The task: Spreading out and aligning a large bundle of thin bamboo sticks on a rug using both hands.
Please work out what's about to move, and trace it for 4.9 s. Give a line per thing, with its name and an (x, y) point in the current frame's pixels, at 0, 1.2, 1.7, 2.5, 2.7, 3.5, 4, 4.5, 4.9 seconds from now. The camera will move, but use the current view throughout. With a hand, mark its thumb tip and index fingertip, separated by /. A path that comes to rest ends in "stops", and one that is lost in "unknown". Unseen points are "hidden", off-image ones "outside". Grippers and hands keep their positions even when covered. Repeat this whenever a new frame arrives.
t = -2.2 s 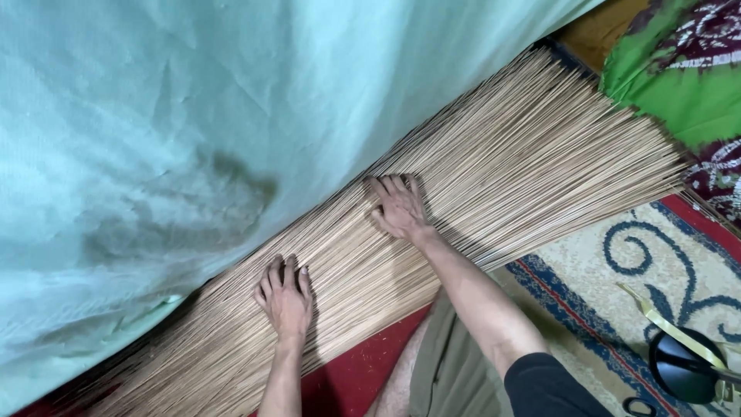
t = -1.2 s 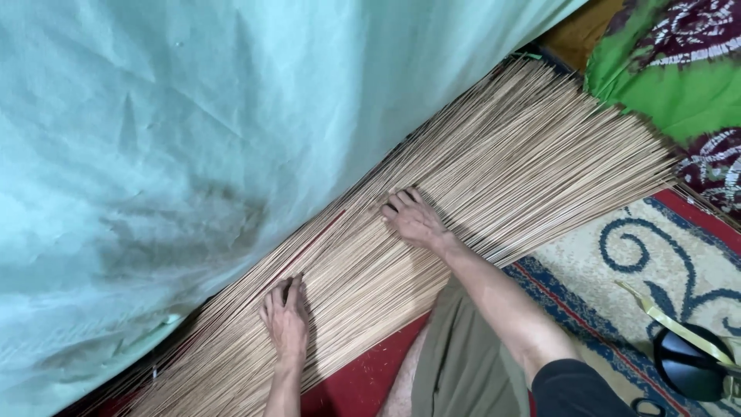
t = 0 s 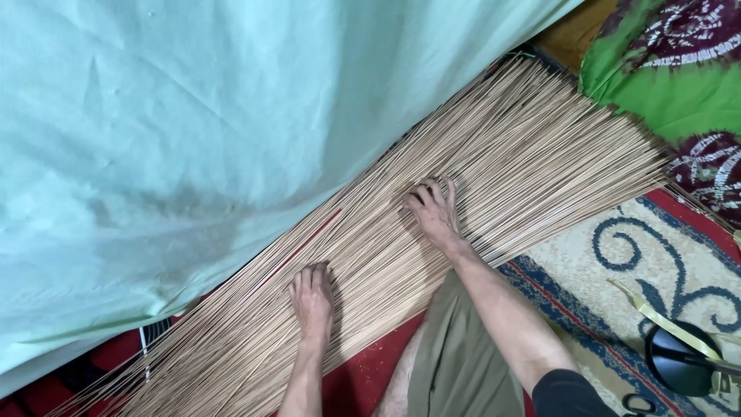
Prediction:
left hand: (329, 272)/(323, 265) (343, 268)/(339, 260) (342, 263)/(335, 260) (341, 270)/(337, 263) (357, 252)/(356, 245) (323, 265)/(321, 258) (359, 242)/(360, 237) (315, 274)/(311, 267) (316, 265)/(315, 262)
right hand: (405, 210)/(403, 200) (380, 244)/(378, 228) (383, 228)/(385, 218) (401, 220)/(397, 209) (401, 218)/(394, 203) (406, 215)/(388, 203) (405, 206)/(401, 197) (401, 210)/(392, 208) (375, 213)/(366, 200)

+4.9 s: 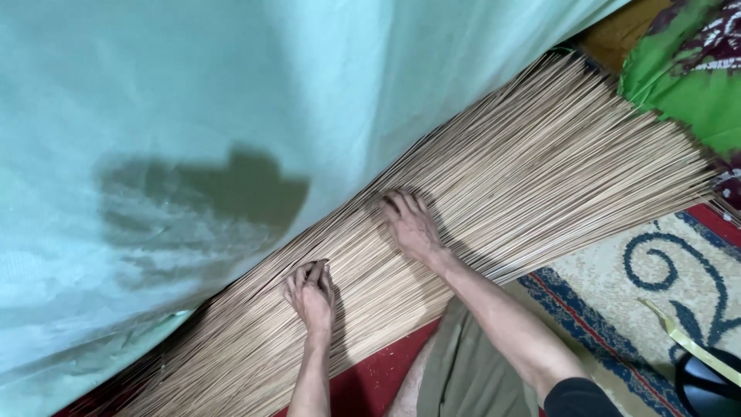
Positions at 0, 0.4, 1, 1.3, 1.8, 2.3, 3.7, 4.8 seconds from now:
large bundle of thin bamboo sticks: (380, 269) (363, 282) (365, 289) (367, 289) (369, 282) (376, 284) (382, 270) (382, 273)
left hand: (327, 267)/(326, 263) (284, 286)/(280, 282) (288, 289)/(278, 271) (296, 290)/(290, 285) (321, 266)/(312, 264) (344, 252)/(307, 253) (338, 269)/(335, 252) (331, 265)/(306, 254)
right hand: (388, 221)/(380, 206) (356, 231)/(349, 220) (357, 233)/(350, 221) (367, 239)/(369, 229) (376, 227)/(394, 202) (368, 243)/(365, 227) (381, 234)/(381, 222) (379, 216)/(386, 198)

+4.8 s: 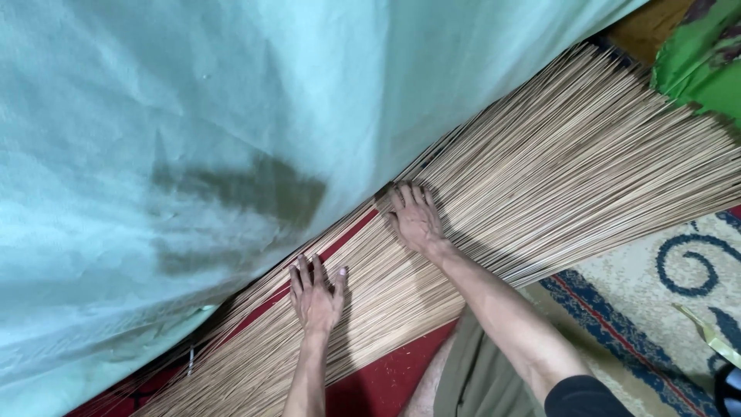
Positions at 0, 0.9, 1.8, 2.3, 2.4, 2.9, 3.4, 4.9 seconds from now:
large bundle of thin bamboo sticks: (394, 276) (379, 291) (381, 290) (382, 290) (380, 289) (381, 290) (381, 284) (353, 308)
left hand: (343, 269)/(319, 259) (361, 288)/(327, 263) (368, 341)/(324, 314) (365, 322)/(322, 300) (366, 323)/(322, 302) (370, 308)/(342, 283) (368, 280)/(336, 251) (284, 305)/(242, 301)
right hand: (388, 219)/(395, 201) (379, 227)/(395, 208) (372, 305)/(364, 257) (369, 282)/(366, 241) (381, 265)/(389, 228) (378, 263)/(397, 224) (373, 234)/(388, 199) (374, 269)/(386, 229)

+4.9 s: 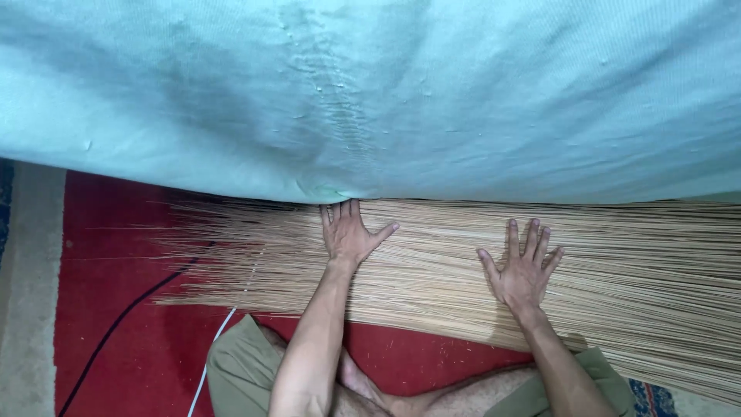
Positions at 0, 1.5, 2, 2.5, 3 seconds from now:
large bundle of thin bamboo sticks: (446, 269) (418, 273) (418, 271) (410, 276) (390, 269)
left hand: (398, 226)/(359, 200) (309, 206)/(283, 225) (295, 224)/(270, 210) (284, 225)/(264, 208) (260, 219)/(244, 198)
right hand: (483, 250)/(513, 224) (474, 265)/(508, 225) (475, 259)/(507, 222) (294, 248)/(279, 217) (264, 219)/(262, 194)

